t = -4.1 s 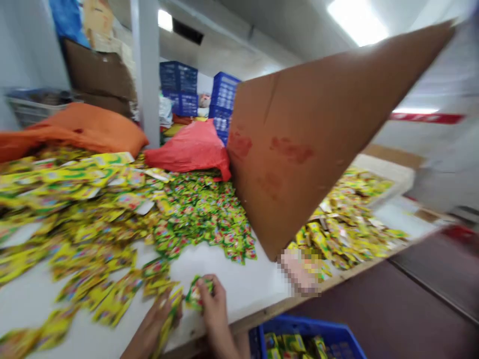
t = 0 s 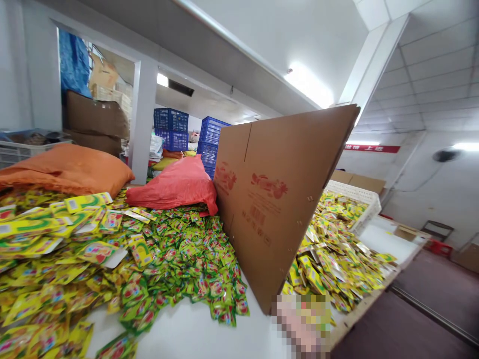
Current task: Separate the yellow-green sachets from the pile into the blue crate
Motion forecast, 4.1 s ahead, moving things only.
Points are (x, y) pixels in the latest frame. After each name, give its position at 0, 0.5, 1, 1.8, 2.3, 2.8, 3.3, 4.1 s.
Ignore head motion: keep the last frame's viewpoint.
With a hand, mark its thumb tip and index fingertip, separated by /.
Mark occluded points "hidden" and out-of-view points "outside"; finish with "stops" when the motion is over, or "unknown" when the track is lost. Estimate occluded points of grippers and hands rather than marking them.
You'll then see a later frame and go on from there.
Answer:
yellow-green printed pouch: (101, 253) (101, 253) (101, 253) (101, 253) (101, 253) (101, 253) (94, 251) outside

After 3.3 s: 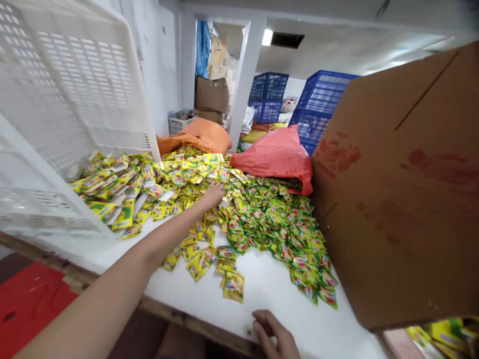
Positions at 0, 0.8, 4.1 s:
yellow-green printed pouch: (218, 188) (212, 280) (217, 290)
small yellow-green sachet: hidden (305, 291) (286, 330)
left hand: (222, 196)/(226, 196) (223, 270)/(219, 260) (227, 282)/(221, 276)
right hand: (255, 324)/(251, 320) (303, 289)/(303, 291) (278, 331)/(282, 325)

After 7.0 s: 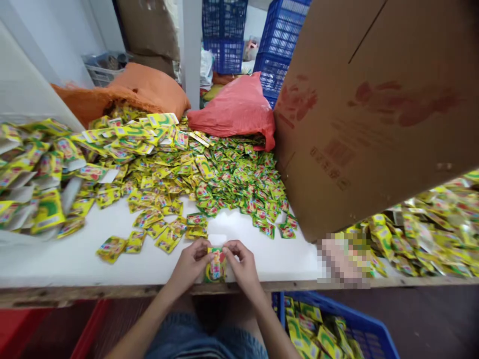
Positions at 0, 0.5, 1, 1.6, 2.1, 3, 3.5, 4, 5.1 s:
left hand: (215, 255)/(212, 252) (213, 255)/(210, 250) (215, 258)/(217, 253) (217, 253)/(221, 254) (216, 263)/(221, 254) (215, 257)/(214, 244) (190, 241)/(192, 232) (189, 244)/(190, 236) (189, 251)/(186, 235)
right hand: (226, 250)/(224, 251) (224, 252)/(225, 250) (224, 258)/(221, 253) (224, 255)/(221, 254) (226, 261)/(226, 249) (223, 268)/(223, 247) (351, 300)/(349, 288) (353, 284)/(364, 277) (337, 265)/(333, 255)

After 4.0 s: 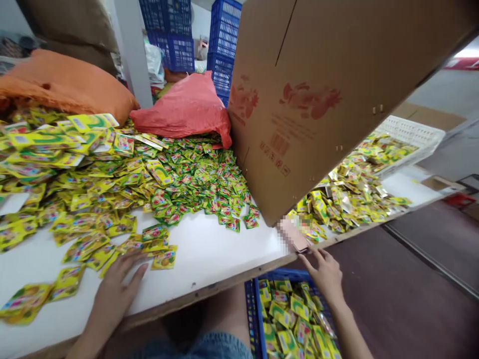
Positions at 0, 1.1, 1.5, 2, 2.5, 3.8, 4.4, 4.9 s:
yellow-green printed pouch: hidden hidden hidden hidden hidden (10, 314) (12, 329) (26, 313)
left hand: (144, 265)/(145, 255) (147, 271)/(142, 254) (148, 271)/(143, 254) (148, 272)/(143, 255) (149, 276)/(154, 257) outside (11, 355)/(43, 300) (28, 311)/(35, 300)
right hand: (304, 255)/(312, 247) (289, 243)/(286, 235) (312, 236)/(312, 229) (233, 247)/(229, 240) (203, 237)/(201, 230) (201, 237)/(201, 232) (184, 237)/(182, 235) (161, 232)/(157, 227)

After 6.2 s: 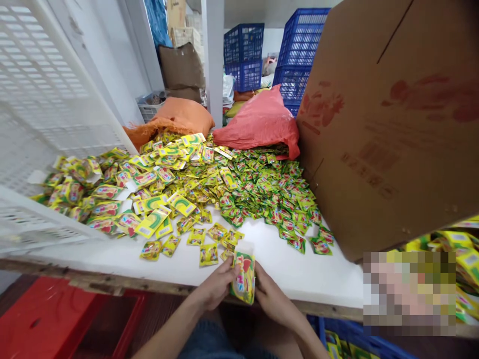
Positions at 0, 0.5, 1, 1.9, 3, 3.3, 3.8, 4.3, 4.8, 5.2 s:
yellow-green printed pouch: (243, 275) (226, 255) (231, 264) (233, 264) (234, 270) (235, 270) (236, 271) hidden hidden hidden
small yellow sachet: (249, 279) (243, 280) (240, 244) hidden hidden hidden hidden hidden hidden hidden
yellow-green printed pouch: (153, 221) (153, 221) (153, 221) (153, 221) (153, 221) (153, 221) (153, 221) (160, 213) (199, 252) (205, 253)
small green sachet: hidden hidden hidden hidden hidden hidden hidden hidden (234, 219) (245, 235)
left hand: (242, 265)/(245, 256) (229, 250)/(225, 246) (239, 268)/(236, 250) (240, 266)/(240, 252) (232, 259)/(234, 251) (234, 255)/(237, 253) (231, 260)/(234, 251) (169, 217)/(158, 205) (207, 249)/(205, 234) (205, 246)/(205, 234)
right hand: (249, 283)/(242, 260) (247, 282)/(242, 273) (244, 245)/(238, 244) (243, 251)/(231, 237) (244, 259)/(240, 252) (242, 257)/(239, 255) (249, 263)/(244, 261) (302, 289)/(301, 281) (234, 223)/(236, 215) (252, 227)/(251, 225)

